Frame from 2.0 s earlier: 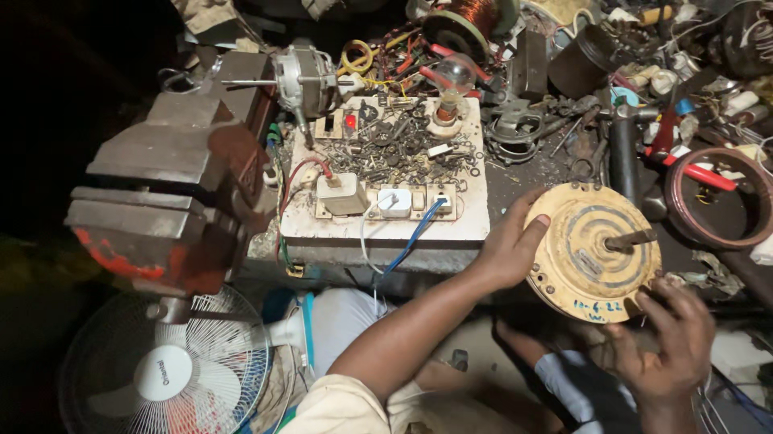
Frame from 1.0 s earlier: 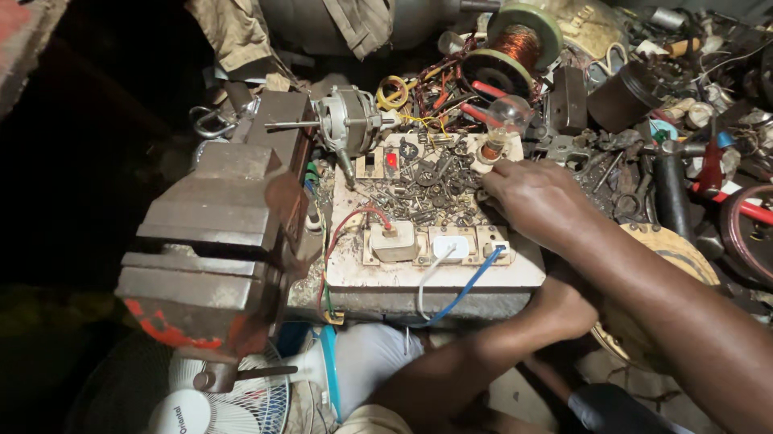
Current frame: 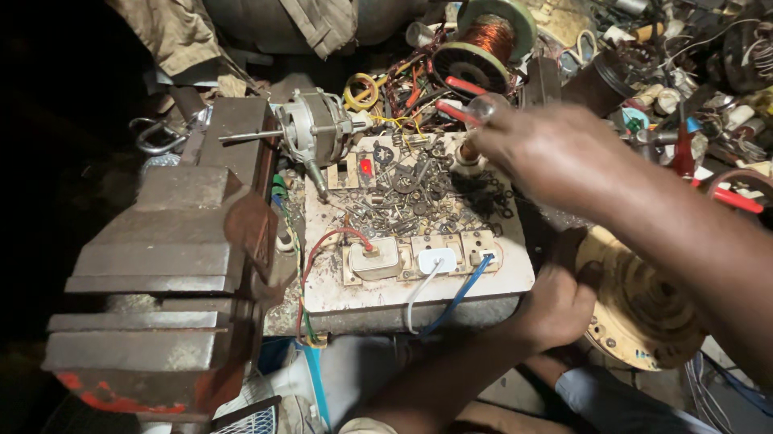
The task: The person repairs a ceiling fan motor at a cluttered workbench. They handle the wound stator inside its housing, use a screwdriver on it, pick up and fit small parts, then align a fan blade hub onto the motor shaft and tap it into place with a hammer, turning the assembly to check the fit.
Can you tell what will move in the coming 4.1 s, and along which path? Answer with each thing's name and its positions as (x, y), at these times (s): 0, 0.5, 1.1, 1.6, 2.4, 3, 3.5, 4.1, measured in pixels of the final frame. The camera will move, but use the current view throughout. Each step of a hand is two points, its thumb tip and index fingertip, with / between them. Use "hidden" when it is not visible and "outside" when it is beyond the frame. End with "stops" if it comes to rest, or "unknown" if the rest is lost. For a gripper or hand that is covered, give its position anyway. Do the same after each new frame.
round cream ceiling fan motor with shaft: (640, 298) (636, 288) (638, 295) (630, 290) (635, 313) (636, 296) (620, 293) (610, 289)
small metal screw: hidden hidden hidden hidden hidden (709, 394) (627, 381) (711, 324)
left hand: (584, 285)/(584, 239) (609, 306)/(615, 273) (603, 295)/(602, 270) (609, 302)/(606, 284) (592, 297)/(589, 289) (589, 272)/(574, 234) (576, 269)/(568, 234) (568, 266)/(562, 230)
right hand: (493, 160)/(488, 146) (566, 293)/(528, 262) (527, 246)/(495, 226) (442, 236)/(409, 227) (487, 211)/(483, 192) (715, 414)/(730, 400) (653, 415)/(645, 397) (728, 339)/(723, 324)

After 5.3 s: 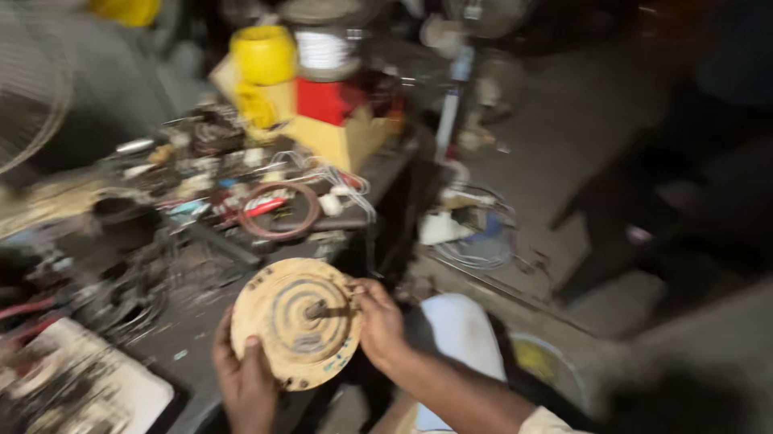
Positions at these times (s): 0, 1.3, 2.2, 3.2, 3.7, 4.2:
round cream ceiling fan motor with shaft: (297, 322) (445, 399) (376, 269) (390, 372) (344, 299) (257, 287)
small metal screw: (356, 291) (533, 378) (433, 261) (478, 346) (403, 283) (312, 268)
left hand: (253, 337)/(234, 311) (377, 405)/(373, 347) (329, 276)/(326, 251) (335, 376)/(321, 325) unknown
right hand: (359, 288)/(351, 285) (549, 385)/(538, 370) (440, 267)/(438, 254) (487, 348)/(480, 339) (415, 287)/(406, 279) (321, 270)/(313, 265)

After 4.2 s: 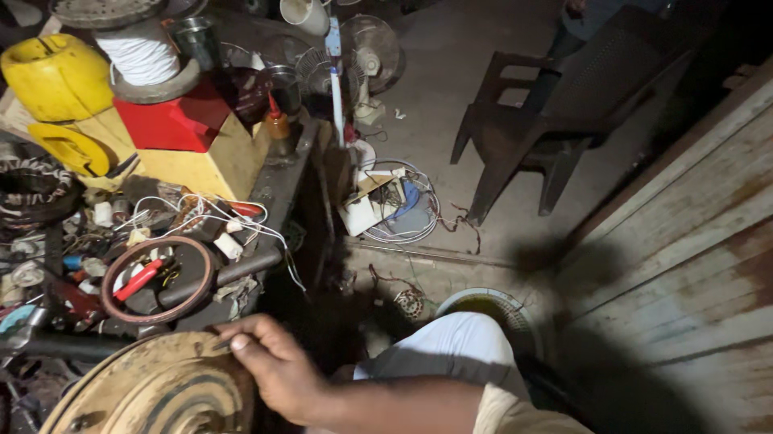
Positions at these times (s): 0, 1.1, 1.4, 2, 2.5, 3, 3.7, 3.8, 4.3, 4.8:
round cream ceiling fan motor with shaft: (157, 395) outside outside outside outside outside outside outside outside outside
small metal screw: (225, 345) (170, 376) (174, 378) (176, 385) (175, 381) (181, 385) outside outside outside outside
left hand: (162, 412)/(119, 391) outside outside outside outside outside outside outside outside outside
right hand: (236, 343)/(225, 339) (183, 368)/(168, 365) (188, 370)/(172, 367) (188, 377)/(175, 378) (188, 374)/(174, 377) (191, 378)/(177, 381) outside outside outside/(112, 433) outside/(126, 427)

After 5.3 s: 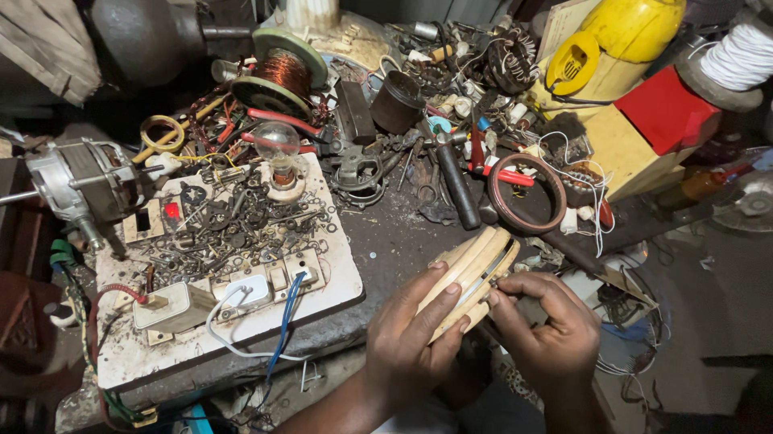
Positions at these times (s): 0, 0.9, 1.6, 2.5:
round cream ceiling fan motor with shaft: (469, 282) (472, 284) (459, 297) (453, 305)
small metal screw: (493, 282) (489, 279) (478, 305) (448, 320)
left hand: (463, 320)/(455, 285) (463, 314)/(452, 278) (424, 324)/(428, 285) (400, 327)/(406, 283)
right hand: (498, 293)/(508, 281) (497, 294)/(503, 282) (526, 331)/(535, 318) (508, 357)/(511, 349)

